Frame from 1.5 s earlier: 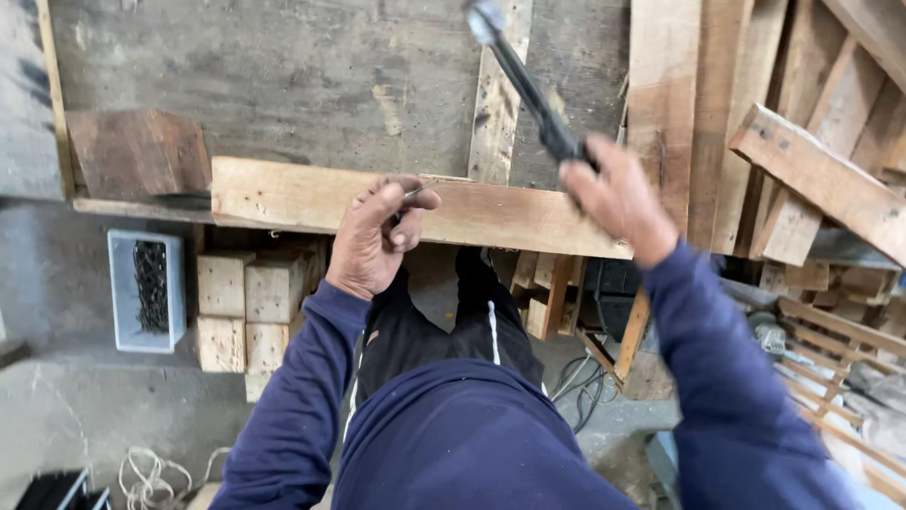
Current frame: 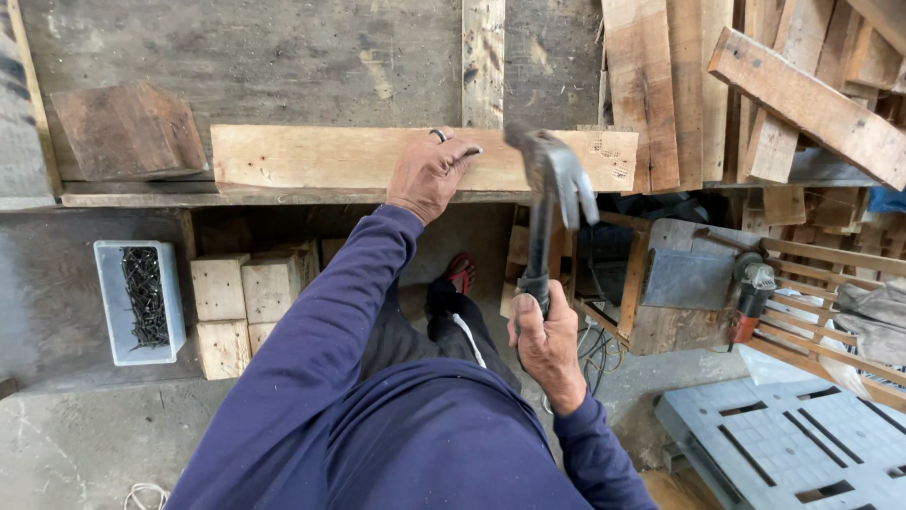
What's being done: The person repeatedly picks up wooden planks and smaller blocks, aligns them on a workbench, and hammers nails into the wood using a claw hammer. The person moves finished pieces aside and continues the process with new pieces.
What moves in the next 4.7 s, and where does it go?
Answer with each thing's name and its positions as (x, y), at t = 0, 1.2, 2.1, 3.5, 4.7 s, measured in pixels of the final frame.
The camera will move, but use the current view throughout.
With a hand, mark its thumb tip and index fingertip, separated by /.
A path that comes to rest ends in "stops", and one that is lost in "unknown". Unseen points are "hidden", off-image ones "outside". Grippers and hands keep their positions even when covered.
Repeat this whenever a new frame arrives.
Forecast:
claw hammer with black grip: (542, 227) (511, 252) (545, 244) (533, 236) (494, 228)
bunch of dark nails: hidden hidden hidden (415, 138) (410, 157)
left hand: (471, 159)/(476, 147) (449, 206)/(435, 131) (445, 192)/(433, 140) (415, 124)/(426, 120) (410, 122)/(419, 120)
right hand: (518, 289)/(518, 294) (502, 306)/(500, 316) (526, 294)/(521, 302) (517, 281)/(513, 292) (488, 279)/(488, 291)

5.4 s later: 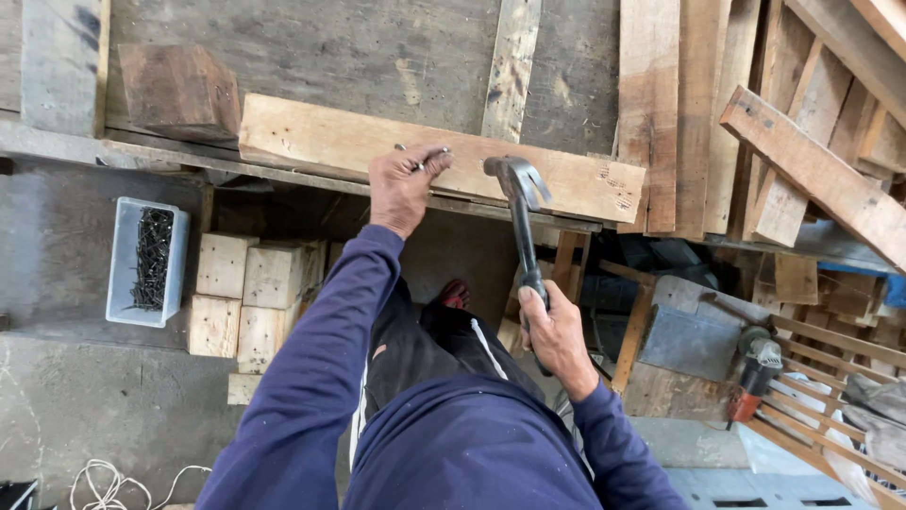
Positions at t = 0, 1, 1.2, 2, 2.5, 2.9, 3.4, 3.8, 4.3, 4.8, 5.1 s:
claw hammer with black grip: (522, 235) (696, 212) (720, 281) (498, 247) (419, 31) (408, 41) stops
long pale wooden plank: (442, 160) (437, 159) (437, 160) (446, 161) (445, 155) (420, 148) (423, 128) (383, 122) (427, 130) (431, 143) (428, 144)
dark reddish-brown wooden block: (178, 91) (178, 91) (178, 91) (178, 91) (178, 91) (178, 91) (293, 120) (276, 137) (296, 133) (299, 126) (300, 114)
bunch of dark nails: (418, 166) hidden hidden hidden hidden hidden hidden (265, 184) (249, 137) (258, 138) (259, 144)
single steel nail: (442, 152) (466, 166) (466, 166) hidden hidden hidden hidden hidden hidden hidden hidden
left hand: (451, 161)/(447, 151) (400, 155)/(399, 175) (399, 157)/(400, 183) (409, 164)/(410, 190) (285, 174)/(298, 181) (267, 116)/(138, 123) (346, 151)/(253, 139) (299, 150)/(238, 141) (271, 115)/(262, 117) (278, 164)/(260, 73) (268, 164)/(262, 84)
right hand: (524, 293)/(523, 302) (646, 305)/(591, 292) (556, 285)/(543, 292) (496, 288)/(495, 299) (463, 87)/(486, 69) (394, 118)/(391, 96) (375, 101)/(379, 92) (373, 180)/(356, 154) (324, 177)/(345, 139) (335, 185)/(350, 153) (327, 184)/(325, 134)

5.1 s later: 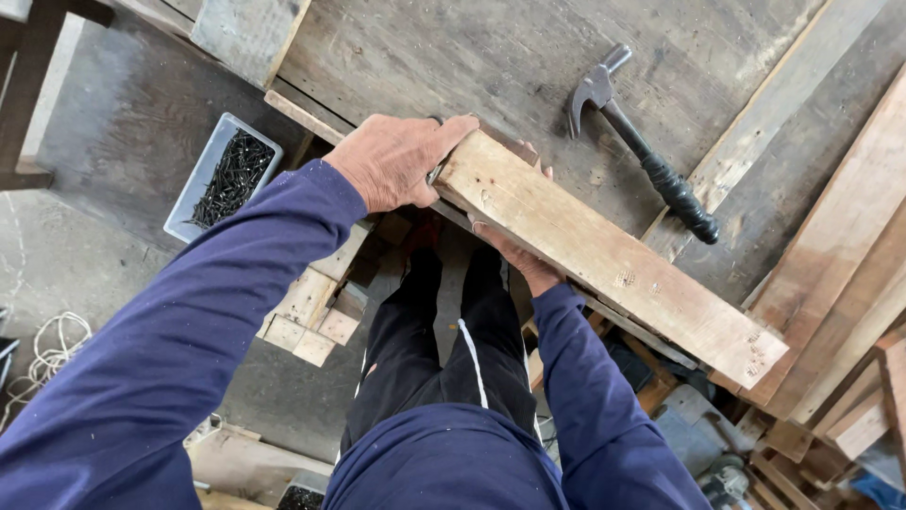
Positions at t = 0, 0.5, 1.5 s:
bunch of dark nails: (433, 174) (416, 167) (418, 166)
left hand: (431, 197)/(467, 116) (459, 183)/(438, 132) (457, 169)/(439, 151)
right hand: (463, 220)/(482, 166) (461, 222)/(502, 154) (457, 224)/(476, 161)

